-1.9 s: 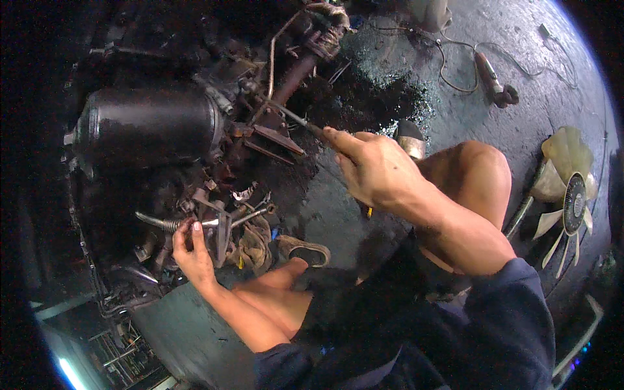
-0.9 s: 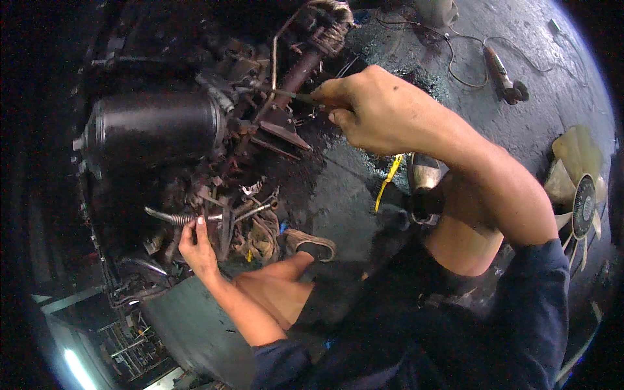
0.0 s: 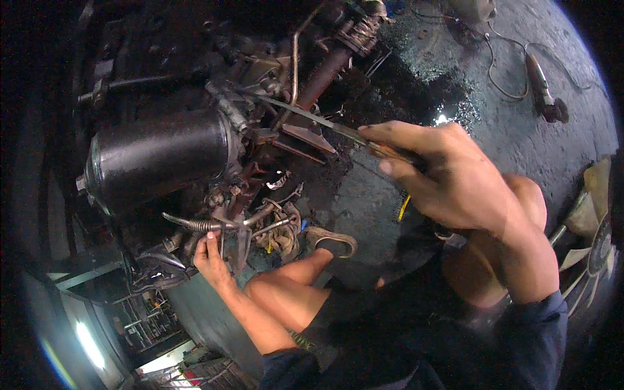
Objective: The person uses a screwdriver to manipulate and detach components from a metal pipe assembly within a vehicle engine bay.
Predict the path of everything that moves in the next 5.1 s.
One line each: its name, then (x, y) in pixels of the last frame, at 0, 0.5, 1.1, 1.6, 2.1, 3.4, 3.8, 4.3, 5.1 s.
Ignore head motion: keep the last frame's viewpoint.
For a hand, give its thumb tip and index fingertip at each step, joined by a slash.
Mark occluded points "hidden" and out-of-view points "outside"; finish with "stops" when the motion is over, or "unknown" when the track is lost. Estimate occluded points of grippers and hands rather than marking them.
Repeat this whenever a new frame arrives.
long screwdriver with amber handle: (343, 131) (332, 119) (323, 122) (352, 119) (335, 121) (342, 125) (342, 124) (340, 129) (341, 135)
left hand: (210, 235)/(217, 234) (207, 233)/(215, 233) (209, 230)/(217, 231) (209, 228)/(213, 224) (284, 382)/(293, 376) outside outside (281, 382)/(293, 374) (190, 226)/(196, 220)
right hand: (390, 162)/(368, 133) (382, 149)/(360, 121) (378, 161)/(349, 123) (381, 153)/(357, 117) (379, 156)/(358, 118) (383, 158)/(374, 119) (390, 157)/(380, 121) (384, 162)/(381, 136) (386, 178)/(390, 150)

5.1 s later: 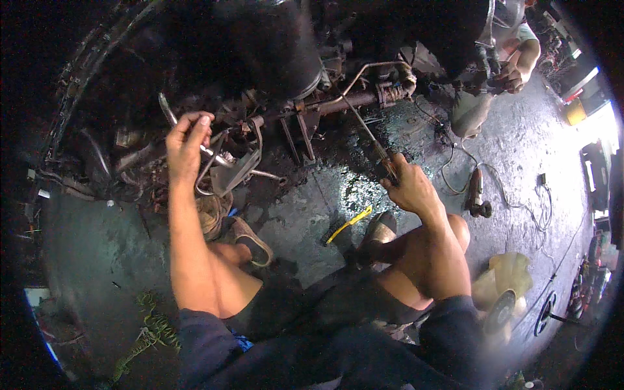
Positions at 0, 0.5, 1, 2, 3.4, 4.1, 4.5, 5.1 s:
long screwdriver with amber handle: (372, 139) (372, 148) (371, 156) (367, 160) (366, 160) (366, 158) (369, 162) (374, 158)
left hand: (205, 118)/(211, 118) (218, 141)/(222, 141) (218, 140)/(223, 139) (213, 136)/(219, 138) unknown
right hand: (387, 181)/(397, 165) (380, 184)/(388, 168) (384, 194)/(388, 172) (388, 200)/(388, 174) stops

